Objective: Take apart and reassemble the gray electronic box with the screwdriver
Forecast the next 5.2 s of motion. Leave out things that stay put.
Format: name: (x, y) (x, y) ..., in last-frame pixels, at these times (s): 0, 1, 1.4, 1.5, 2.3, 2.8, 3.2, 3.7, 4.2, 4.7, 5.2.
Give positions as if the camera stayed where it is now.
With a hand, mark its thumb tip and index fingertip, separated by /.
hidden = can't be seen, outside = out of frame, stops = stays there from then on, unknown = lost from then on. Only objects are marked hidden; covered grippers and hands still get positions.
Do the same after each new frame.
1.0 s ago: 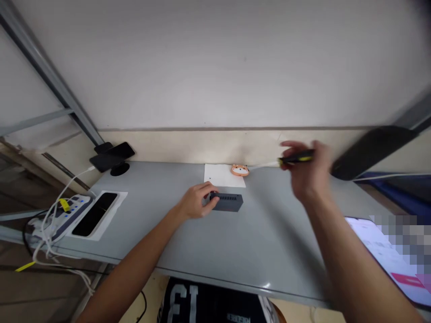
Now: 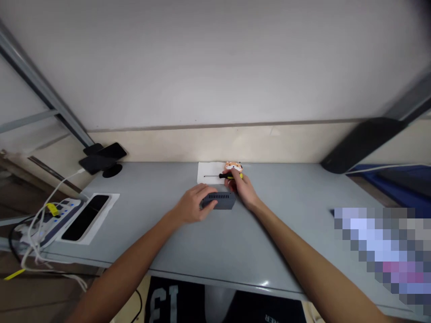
black and yellow screwdriver: (227, 176) (245, 177) (244, 178) (245, 177) (245, 178) (245, 178) (247, 178) (247, 176) (246, 174) (245, 173) (250, 171)
gray electronic box shell: (220, 200) (215, 195) (215, 196) (216, 195) (217, 196) (216, 195) (217, 196) (217, 195) (215, 196) (210, 194) (214, 194)
left hand: (216, 201)/(219, 194) (213, 195)/(219, 188) (213, 194)/(220, 187) (212, 194)/(220, 187) (212, 195)/(223, 186) (212, 196)/(223, 188) (212, 196)/(223, 189) (212, 196)/(222, 189) (211, 195)/(220, 188) (207, 191)/(211, 183) (208, 195)/(208, 178)
right hand: (234, 167)/(225, 174) (248, 168)/(249, 173) (247, 168)/(249, 174) (247, 169)/(249, 174) (247, 169)/(248, 174) (247, 169)/(248, 174) (249, 169)/(250, 175) (249, 168)/(250, 173) (251, 167)/(250, 172) (251, 166)/(248, 170) (262, 160)/(251, 169)

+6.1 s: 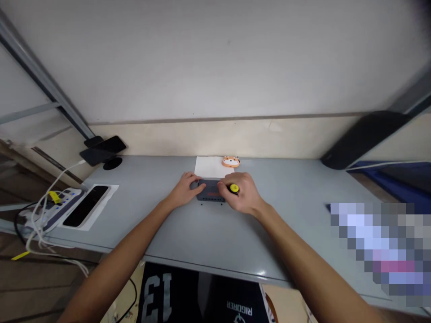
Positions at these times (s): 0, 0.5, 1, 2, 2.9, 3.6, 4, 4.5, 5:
black and yellow screwdriver: (229, 190) (218, 190) (225, 188) (243, 176) (253, 171) (261, 168) (257, 170) (254, 172) (243, 178)
gray electronic box shell: (211, 190) (208, 190) (210, 190) (213, 189) (213, 189) (213, 189) (213, 189) (213, 192) (204, 197)
small black screw: (201, 205) (201, 205) (202, 203) hidden hidden (202, 168) stops
left hand: (204, 185)/(204, 182) (204, 185)/(204, 183) (203, 184)/(207, 180) (207, 188)/(209, 192) (203, 169)/(205, 168) (201, 166)/(205, 165) (208, 179)/(209, 179) (209, 194)/(214, 182) (204, 181)/(210, 181)
right hand: (220, 184)/(229, 197) (214, 180)/(213, 195) (221, 176)/(220, 191) (245, 164)/(242, 175) (257, 160)/(251, 170) (265, 158)/(258, 166) (256, 161)/(250, 172) (253, 163)/(248, 175) (245, 166)/(239, 179)

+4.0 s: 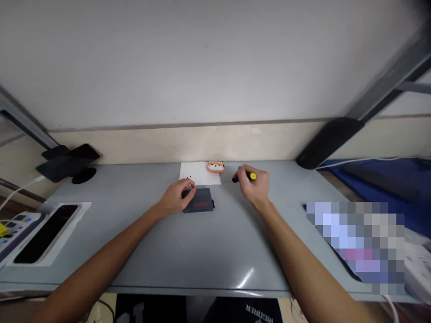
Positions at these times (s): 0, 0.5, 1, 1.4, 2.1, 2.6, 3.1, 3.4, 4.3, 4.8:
black and yellow screwdriver: (241, 178) (239, 181) (228, 188) (221, 193) (221, 192) (222, 191) (220, 192) (221, 191) (218, 200) (216, 203)
gray electronic box shell: (199, 200) (199, 204) (189, 210) stops
left hand: (193, 189)/(194, 189) (196, 206)/(199, 192) (189, 191)/(196, 191) stops
right hand: (240, 169)/(235, 180) (237, 172)/(233, 184) (229, 176)/(224, 190) (220, 180)/(218, 194) (221, 180)/(218, 194) (221, 178)/(219, 192) (219, 179)/(217, 195) (220, 178)/(217, 193) (214, 185)/(214, 202) (211, 190)/(213, 206)

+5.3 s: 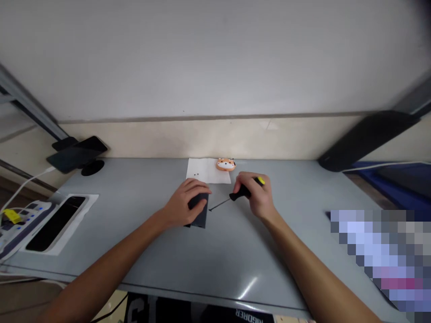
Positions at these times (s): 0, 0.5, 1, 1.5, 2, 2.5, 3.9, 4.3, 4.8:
black and yellow screwdriver: (240, 193) (244, 187) (243, 184) (239, 186) (243, 182) (243, 181) (249, 189) (245, 197) (249, 197)
gray electronic box shell: (198, 211) (200, 212) (200, 212) (200, 212) (200, 212) (200, 212) (205, 208) (206, 208) (209, 208)
small black screw: (210, 210) hidden hidden hidden hidden (204, 177) stops
left hand: (205, 201)/(213, 196) (209, 203)/(211, 201) (200, 191)/(202, 198) (198, 172)/(191, 179) (199, 180)/(193, 183) (187, 194)/(186, 195) (201, 223)/(199, 195) (200, 225)/(200, 195) (201, 224)/(203, 196)
right hand: (238, 179)/(235, 196) (245, 172)/(241, 187) (245, 172)/(240, 184) (242, 171)/(236, 184) (245, 169)/(239, 181) (245, 170)/(240, 180) (247, 176)/(241, 191) (241, 183)/(240, 201) (245, 182)/(246, 201)

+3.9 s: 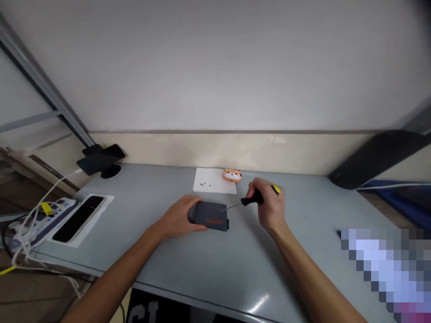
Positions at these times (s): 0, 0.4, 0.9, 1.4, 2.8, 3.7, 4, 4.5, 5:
black and yellow screwdriver: (253, 198) (249, 206) (253, 206) (242, 211) (248, 204) (259, 200) (276, 192) (267, 191) (251, 194)
gray electronic box shell: (211, 215) (212, 215) (215, 215) (216, 217) (238, 218) (254, 221) (243, 218) stops
green circuit board: hidden hidden hidden hidden (213, 214) (223, 217) (222, 216) (235, 242) (229, 251)
gray base plate: hidden hidden hidden hidden (200, 218) hidden hidden (208, 209) (208, 209)
left hand: (206, 230)/(206, 202) (206, 231)/(207, 202) (207, 231)/(209, 203) (208, 233)/(210, 204) (207, 231)/(211, 207) (228, 230)/(230, 206) (229, 226)/(231, 211) (240, 260)/(243, 239) (236, 275)/(238, 247)
right hand: (251, 186)/(246, 200) (246, 193)/(244, 210) (249, 192)/(250, 210) (238, 197)/(243, 215) (245, 192)/(244, 208) (254, 185)/(255, 201) (279, 178)/(273, 190) (270, 179)/(267, 187) (257, 183)/(248, 192)

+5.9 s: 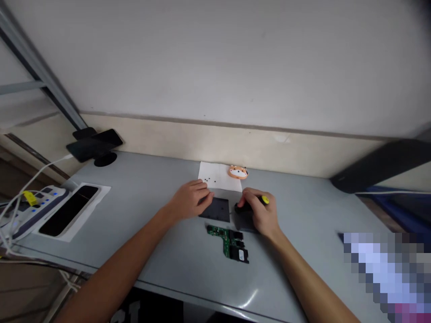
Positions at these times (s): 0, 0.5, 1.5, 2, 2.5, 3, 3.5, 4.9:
black and yellow screwdriver: (246, 205) (248, 205) (268, 192) (268, 192) (261, 194) (261, 190) (252, 182) (257, 182)
gray electronic box shell: (246, 219) (246, 219) (246, 219) (246, 219) (246, 219) (245, 212) (237, 206) (239, 205)
gray base plate: (215, 209) (217, 209) (213, 207) (213, 207) (213, 208) (207, 201) stops
left hand: (213, 193)/(206, 204) (216, 203)/(212, 206) (222, 185)/(212, 190) (235, 179)/(225, 185) (210, 199)/(206, 204) (200, 190)/(199, 197) (202, 189)/(200, 195) (205, 192)/(207, 196)
right hand: (245, 193)/(242, 209) (249, 192)/(243, 207) (278, 185)/(266, 188) (281, 186)/(268, 188) (275, 188)/(261, 191) (280, 184)/(260, 185) (266, 178)/(250, 179) (275, 179)/(261, 178)

